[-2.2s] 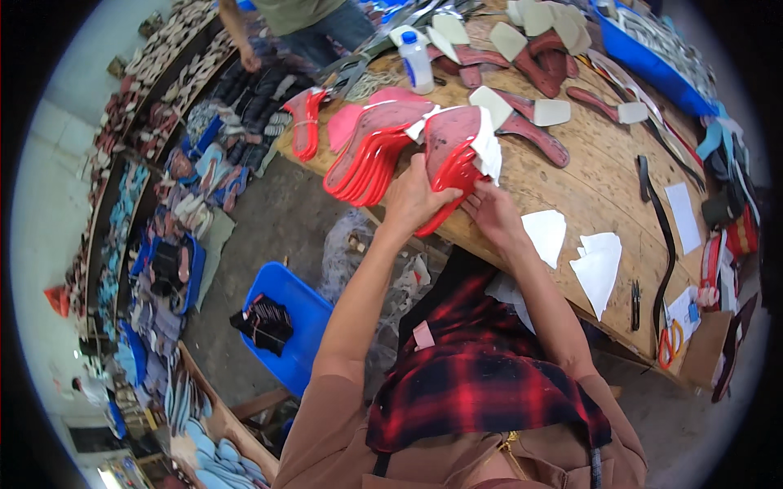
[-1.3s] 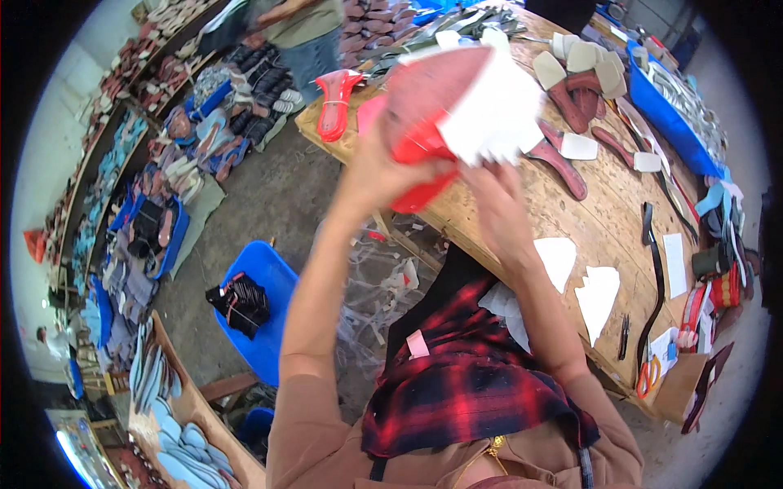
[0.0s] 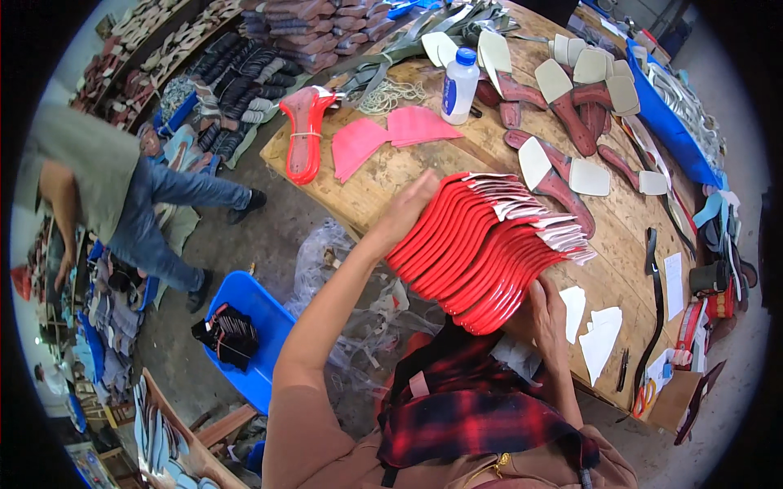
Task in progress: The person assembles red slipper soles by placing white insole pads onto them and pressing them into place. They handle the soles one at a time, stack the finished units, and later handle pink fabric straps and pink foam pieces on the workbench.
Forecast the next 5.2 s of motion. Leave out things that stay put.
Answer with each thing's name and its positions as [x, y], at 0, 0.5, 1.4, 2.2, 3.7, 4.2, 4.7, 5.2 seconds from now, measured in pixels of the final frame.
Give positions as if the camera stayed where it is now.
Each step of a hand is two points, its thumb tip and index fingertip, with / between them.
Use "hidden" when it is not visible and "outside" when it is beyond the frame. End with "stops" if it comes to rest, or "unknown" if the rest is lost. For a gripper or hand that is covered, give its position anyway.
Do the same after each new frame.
large stack of red soles: [480, 251] [485, 258] [485, 258] [485, 258] [493, 259] [462, 280] stops
pale rubber band: hidden hidden [420, 269] [450, 273] [496, 257] [459, 271] stops
left hand: [429, 182]/[431, 179] [394, 106]/[391, 104] [475, 186]/[500, 188] [382, 196]/[361, 188] [419, 218]/[434, 256] [361, 291]/[343, 261] [219, 478]/[204, 471] [161, 456]/[152, 463]
right hand: [537, 282]/[533, 279] [546, 305]/[532, 312] [532, 259]/[552, 199] [528, 326]/[523, 332] [558, 274]/[548, 257] [543, 230]/[538, 219] [542, 250]/[543, 236] [535, 280]/[535, 267]

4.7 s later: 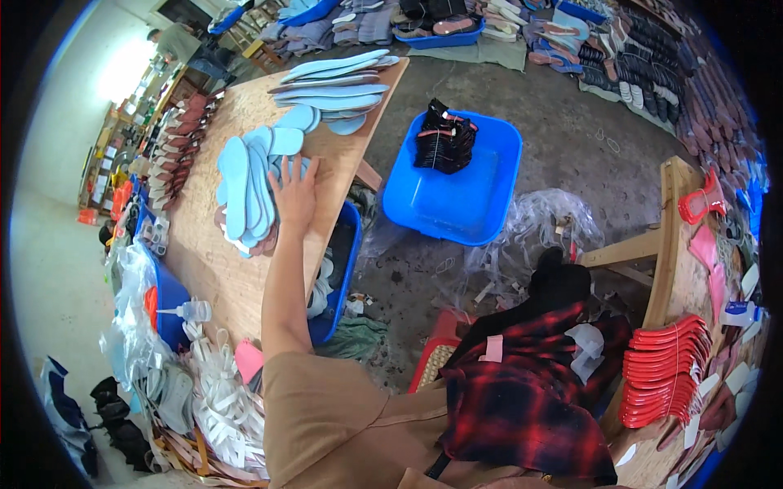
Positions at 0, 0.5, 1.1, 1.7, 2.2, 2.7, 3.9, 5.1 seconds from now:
large stack of red soles: [663, 370] [663, 370] [662, 368] [677, 376] [653, 303] [317, 137] [313, 154] [342, 154]
small banded bundle of red soles: [702, 199] [702, 199] [702, 199] [702, 199] [702, 199] [702, 199] [700, 186] [331, 88]
pale rubber band: [677, 367] [677, 367] [675, 369] [674, 371] [643, 307] [317, 148] hidden hidden
pile of light blue insoles: [330, 88] [334, 90] [299, 89] [274, 90] stops
left hand: [314, 181]/[315, 161] [314, 102]/[294, 92] [325, 79]/[319, 67] [667, 354]/[674, 317] [622, 308]/[627, 257] [320, 184]/[309, 172] [308, 174]/[278, 184] [322, 155]/[300, 156]
right hand: [656, 415]/[661, 411] [636, 420]/[640, 416] [657, 421]/[660, 416] [662, 406]/[666, 399] [647, 350]/[675, 343] [345, 141]/[353, 93] [689, 184]/[710, 199] [444, 182]/[445, 171]

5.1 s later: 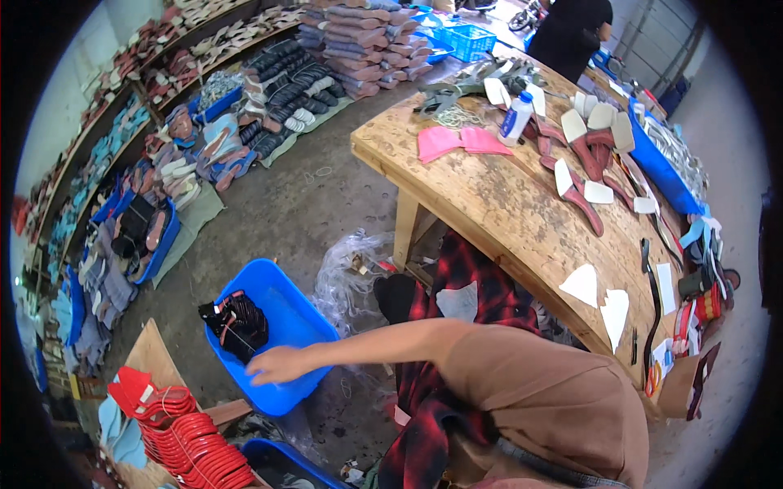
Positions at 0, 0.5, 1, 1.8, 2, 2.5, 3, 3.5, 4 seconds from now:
bundle of gray-green straps: [462, 86] [462, 86] [462, 86] [471, 83] [470, 84] [481, 93] stops
left hand: [195, 445]/[188, 459] [206, 409]/[187, 410] [474, 317]/[471, 302] [443, 92]/[436, 85] [441, 96]/[435, 96] [460, 116]/[452, 99] [428, 358]/[424, 364] [441, 359]/[436, 365] [444, 342]/[439, 349]
right hand: [259, 380]/[251, 370] [580, 303]/[592, 283] [577, 311]/[590, 294] [578, 322]/[588, 308] [579, 321]/[589, 308] [582, 318]/[593, 303] [536, 411]/[532, 409] [538, 397]/[541, 397] [515, 410]/[517, 416]

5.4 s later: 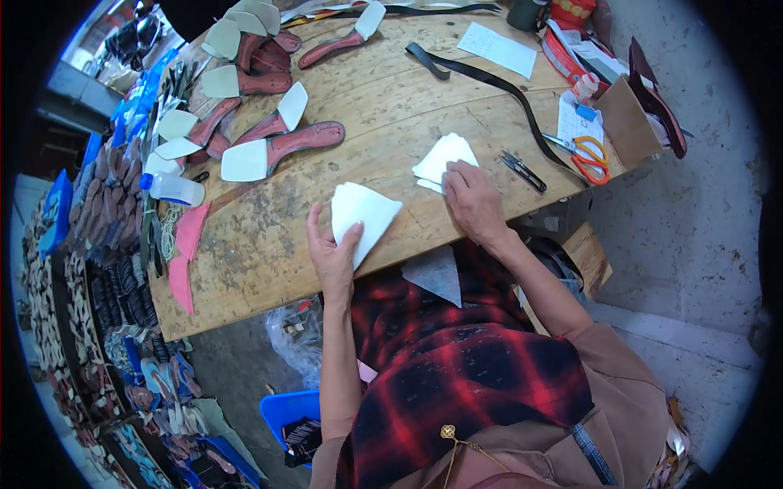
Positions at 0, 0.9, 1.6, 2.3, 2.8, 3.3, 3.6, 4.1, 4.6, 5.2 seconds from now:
neat stack of white pads: [361, 218] [392, 235] [645, 419] hidden hidden hidden hidden hidden hidden hidden
fanned stack of white pads: [444, 161] [405, 226] [647, 423] hidden hidden hidden hidden hidden hidden hidden
left hand: [358, 224]/[325, 206] [367, 184]/[412, 188] [377, 124]/[378, 117] [371, 158]/[370, 148] [356, 180]/[354, 172] [357, 168]/[353, 165] [354, 170]/[347, 161] [291, 197]/[289, 193] [197, 277]/[179, 283] [190, 291]/[185, 311]
right hand: [453, 185]/[456, 175] [431, 252]/[410, 231] [635, 433]/[642, 433] [611, 484]/[613, 484] [621, 355]/[626, 347] [496, 220]/[497, 203] [432, 200]/[434, 177] [447, 191]/[441, 172] [402, 195]/[397, 178] [196, 232]/[202, 203]

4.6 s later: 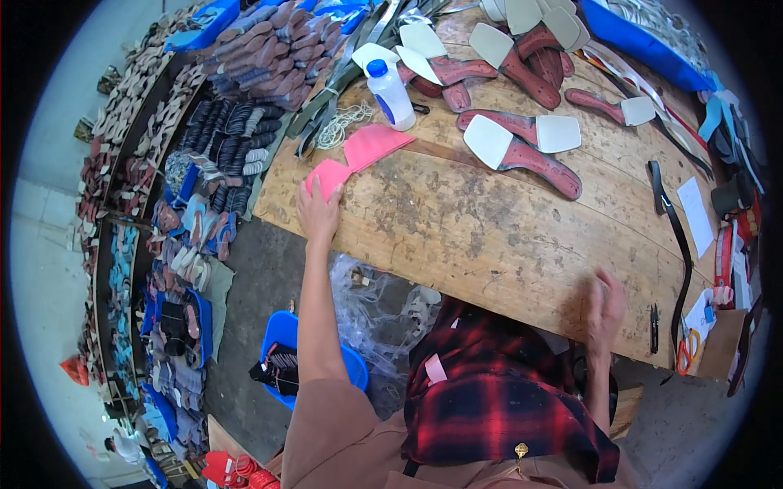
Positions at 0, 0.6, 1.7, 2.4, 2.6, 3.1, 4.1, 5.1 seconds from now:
smaller stack of pink foam pieces: [327, 178] [322, 187] [477, 242] [472, 236] [471, 234] [471, 230] [498, 255] [498, 255]
larger stack of pink foam pieces: [373, 145] [367, 149] [600, 294] stops
long black strap: [681, 244] [681, 244] [689, 260] [696, 366] [712, 310] stops
coiled bundle of pink straps: [579, 421] [579, 421] [579, 421] [579, 421] [579, 421] [579, 421] [589, 377] [616, 416]
left hand: [340, 186]/[313, 175] [321, 192]/[297, 203] [471, 250]/[462, 219] [463, 231]/[450, 209] [458, 228]/[444, 207] [460, 226]/[447, 208] [477, 243]/[462, 217] [628, 418]/[633, 404]
right hand: [591, 286]/[595, 269] [373, 148]/[399, 128] [677, 283]/[691, 281] [665, 369]/[670, 366] [579, 394]/[594, 387] [582, 408]/[597, 397] [585, 384]/[595, 382] [612, 441]/[609, 435]

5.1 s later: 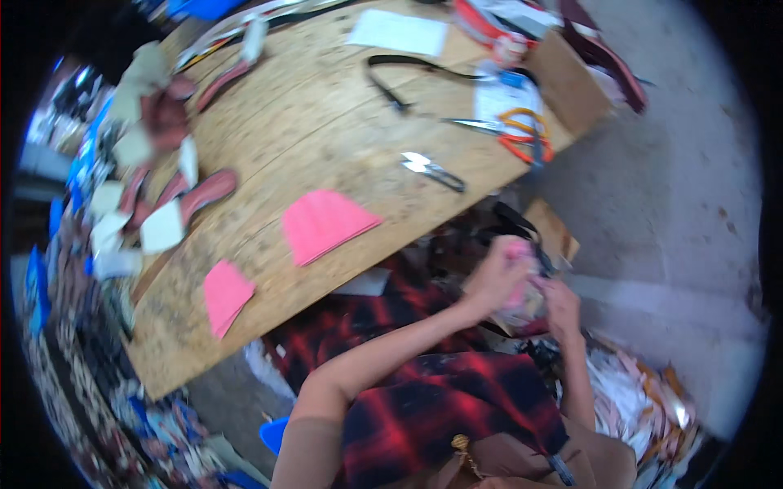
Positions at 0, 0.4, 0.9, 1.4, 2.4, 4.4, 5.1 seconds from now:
coiled bundle of pink straps: [517, 269] [589, 265] [621, 270] [559, 262] [502, 266] [457, 319] [457, 319]
long pink fabric strap: hidden [565, 329] [601, 346] [557, 318] [649, 364] [347, 291] [332, 301]
left hand: [527, 264]/[520, 244] [599, 266]/[591, 236] [618, 241]/[622, 227] [554, 249]/[549, 249] [474, 203]/[461, 205] [364, 378]/[347, 348] [332, 349]/[341, 351]
right hand: [544, 290]/[539, 285] [607, 297]/[596, 289] [631, 304]/[613, 311] [563, 308]/[557, 315] [710, 346]/[689, 323] [335, 342]/[348, 342] [340, 345]/[344, 349]

